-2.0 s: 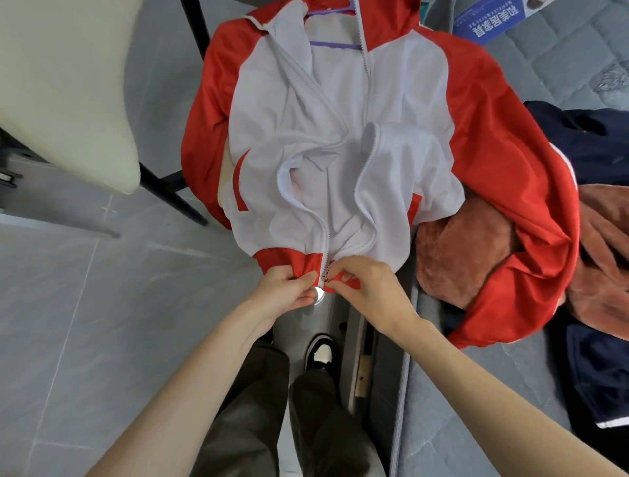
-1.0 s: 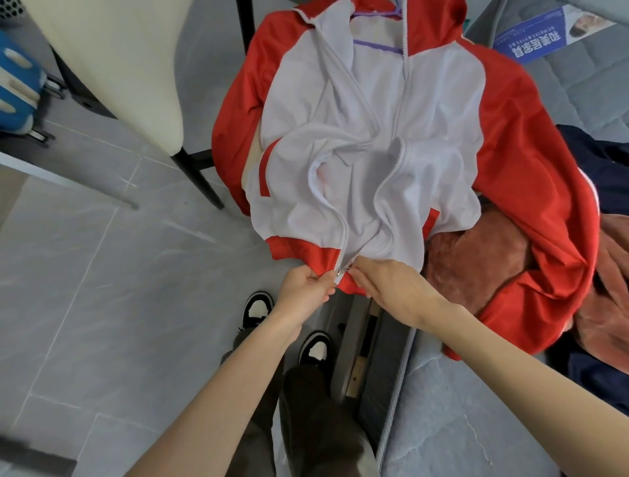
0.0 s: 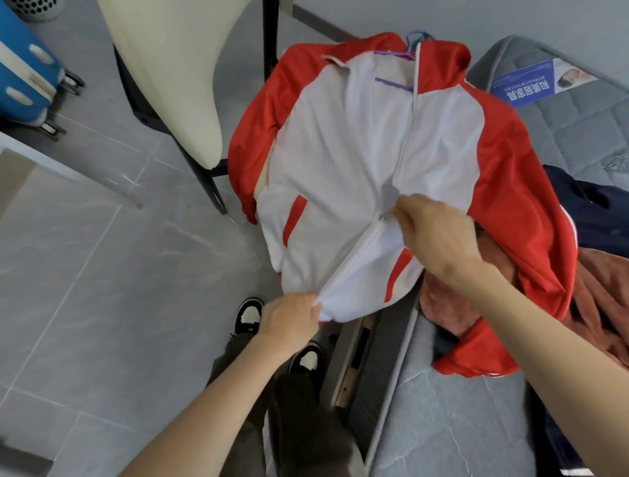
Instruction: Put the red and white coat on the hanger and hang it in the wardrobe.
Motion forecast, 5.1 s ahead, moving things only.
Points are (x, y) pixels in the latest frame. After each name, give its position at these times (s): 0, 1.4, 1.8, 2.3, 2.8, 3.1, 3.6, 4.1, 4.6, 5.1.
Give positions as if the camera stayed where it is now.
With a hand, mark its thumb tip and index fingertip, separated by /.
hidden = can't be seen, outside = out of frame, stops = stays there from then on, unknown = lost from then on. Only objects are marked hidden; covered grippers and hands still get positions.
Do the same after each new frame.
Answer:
red and white zip jacket: (383, 187) (381, 164) (380, 181) (380, 173) (409, 151) (500, 204) hidden hidden hidden hidden
purple hanger: (398, 61) (398, 61) (398, 61) (396, 67) outside outside hidden hidden hidden hidden
left hand: (314, 296)/(311, 302) (373, 102)/(364, 117) (374, 131)/(365, 142) (383, 125)/(371, 129) outside unknown
right hand: (399, 206)/(405, 215) outside/(429, 6) (423, 53)/(414, 72) (412, 49)/(420, 57) outside unknown

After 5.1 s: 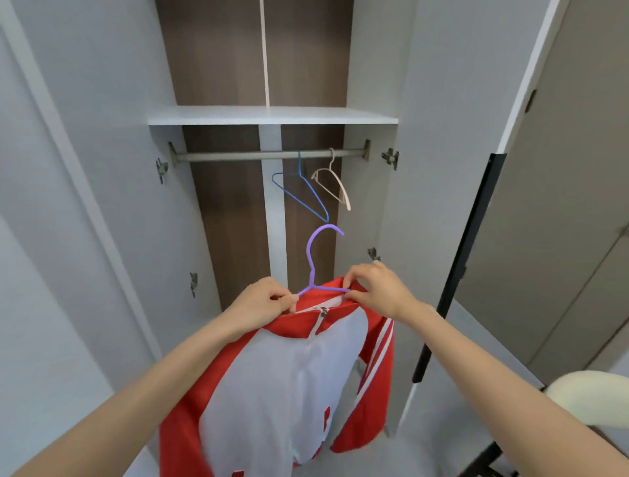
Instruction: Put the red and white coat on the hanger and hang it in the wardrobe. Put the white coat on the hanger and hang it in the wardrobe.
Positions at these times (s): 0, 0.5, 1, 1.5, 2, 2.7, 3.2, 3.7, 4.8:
red and white zip jacket: (290, 388) (255, 328) (283, 258) (240, 230) (213, 229) (232, 221) (232, 221) (232, 221) hidden
purple hanger: (312, 285) (254, 236) (250, 202) (217, 178) (213, 177) (216, 178) (216, 178) (216, 178) hidden
blue wire hanger: (302, 194) (302, 194) (302, 194) (302, 194) (302, 194) (302, 194) (311, 188) (324, 201) outside
left hand: (296, 295)/(294, 316) (260, 250)/(261, 253) (261, 208)/(259, 207) (226, 181)/(223, 186) (219, 183)/(216, 188) (269, 175)/(268, 169) (287, 178)/(283, 169) (307, 195)/(306, 179) (572, 474)/outside
right hand: (345, 292)/(346, 287) (308, 244)/(302, 244) (272, 231)/(274, 237) (227, 200)/(226, 202) (208, 200)/(210, 203) (300, 178)/(304, 173) (309, 171)/(306, 173) (327, 185)/(339, 192) outside

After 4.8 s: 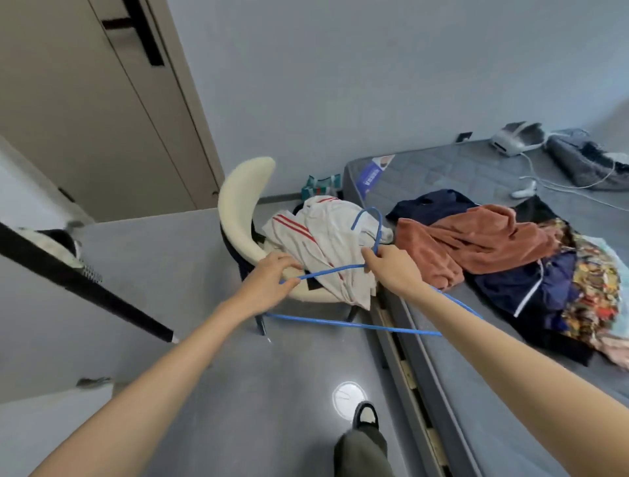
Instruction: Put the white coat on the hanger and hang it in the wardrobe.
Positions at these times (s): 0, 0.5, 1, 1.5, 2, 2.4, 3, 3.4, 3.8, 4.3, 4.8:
blue wire hanger: (366, 290) (408, 207) (397, 217) (395, 238) (423, 205) (412, 180) (392, 129) (423, 64) (373, 86) (354, 57) (301, 117)
white hoodie with red sleeve stripes: (326, 241) (326, 241) (330, 240) (329, 244) (350, 220) (346, 207) (338, 169) (344, 144) (331, 179) (309, 194) (314, 206)
left hand: (297, 280)/(301, 270) (338, 232)/(328, 226) (350, 270)/(348, 269) (350, 279)/(342, 273) (324, 192)/(323, 179) (322, 144)/(320, 124) (360, 82)/(362, 67) (368, 42)/(377, 12) (344, 69)/(327, 42) (321, 49)/(303, 23) (264, 114)/(261, 94)
right hand: (365, 248)/(366, 271) (419, 214)/(430, 226) (402, 211)/(408, 219) (399, 231)/(404, 238) (406, 187)/(418, 191) (396, 154)/(411, 161) (384, 93)/(401, 104) (420, 32)/(436, 47) (397, 94)/(413, 108) (336, 167)/(338, 161) (384, 144)/(378, 146)

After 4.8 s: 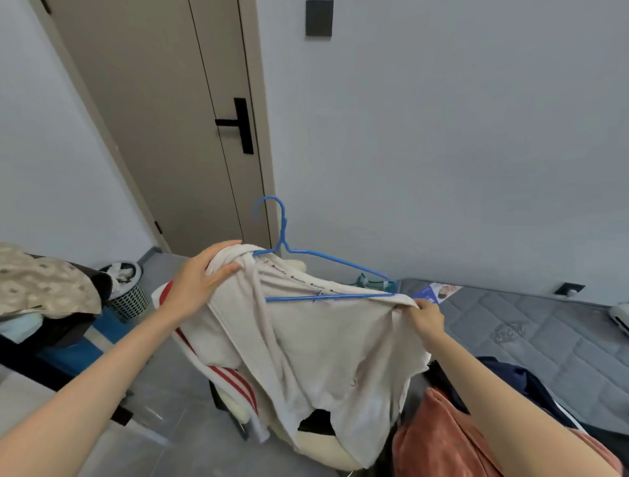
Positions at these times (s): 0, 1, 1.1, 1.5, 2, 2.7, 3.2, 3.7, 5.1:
blue wire hanger: (290, 270) (351, 239) (344, 227) (338, 232) (335, 235) (345, 268) (403, 378) outside outside
white hoodie with red sleeve stripes: (305, 349) (334, 321) (331, 321) (312, 318) (312, 326) (339, 402) outside hidden outside
left hand: (241, 263)/(243, 245) (299, 237)/(293, 218) (288, 230)/(281, 212) (276, 229)/(264, 214) (274, 232)/(267, 220) (287, 282)/(281, 256) outside/(274, 429) outside outside
right hand: (408, 308)/(403, 307) (379, 211)/(378, 213) (369, 221)/(384, 206) (395, 236)/(404, 216) (391, 252)/(382, 221) (386, 284)/(419, 302) outside unknown

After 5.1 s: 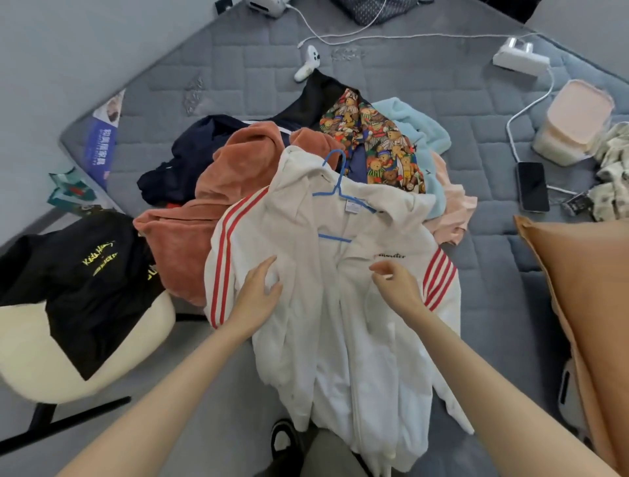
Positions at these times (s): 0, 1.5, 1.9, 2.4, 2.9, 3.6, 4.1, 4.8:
white hoodie with red sleeve stripes: (339, 305) (329, 312) (332, 315) (333, 317) (339, 324) (345, 333) (346, 345) (343, 356)
left hand: (280, 280)/(275, 254) (294, 335)/(291, 335) (294, 376)/(295, 374) (311, 333)/(313, 320) (332, 394)/(327, 399) (346, 406)/(346, 393) (353, 413)/(353, 400) (366, 415)/(362, 411)
right hand: (377, 274)/(370, 268) (367, 351)/(369, 347) (357, 400)/(357, 394) (354, 388)/(352, 374) (414, 433)/(416, 425) (400, 393)/(399, 401) (396, 403)/(390, 410) (367, 428)/(365, 442)

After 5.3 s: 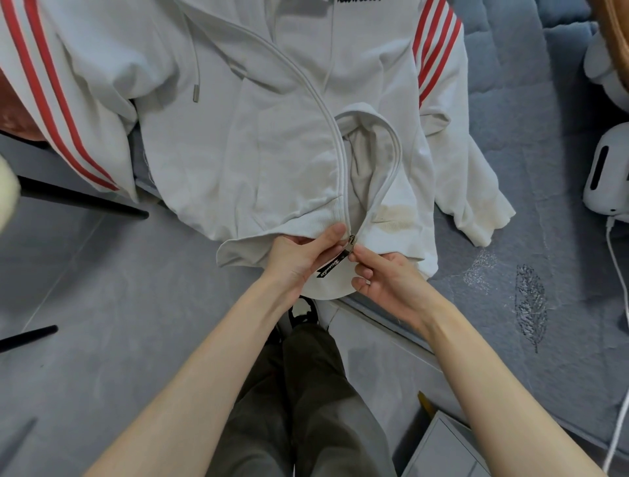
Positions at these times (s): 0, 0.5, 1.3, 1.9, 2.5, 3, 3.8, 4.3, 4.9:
white hoodie with red sleeve stripes: (290, 113) (291, 116) (290, 118) (288, 123) (289, 131) (271, 142) (249, 143) (247, 146) (226, 98)
left hand: (342, 229)/(341, 230) (341, 230)/(336, 227) (340, 233)/(336, 231) (333, 242)/(331, 244) (330, 261)/(323, 268) (308, 289)/(299, 288) (298, 279)/(269, 301) (281, 259)/(278, 274) (273, 172)/(255, 201)
right hand: (353, 247)/(345, 253) (353, 248)/(349, 257) (352, 249)/(347, 255) (350, 245)/(342, 245) (328, 287)/(322, 289) (320, 281)/(317, 287) (310, 252)/(313, 262) (284, 195)/(284, 207) (262, 165)/(260, 178)

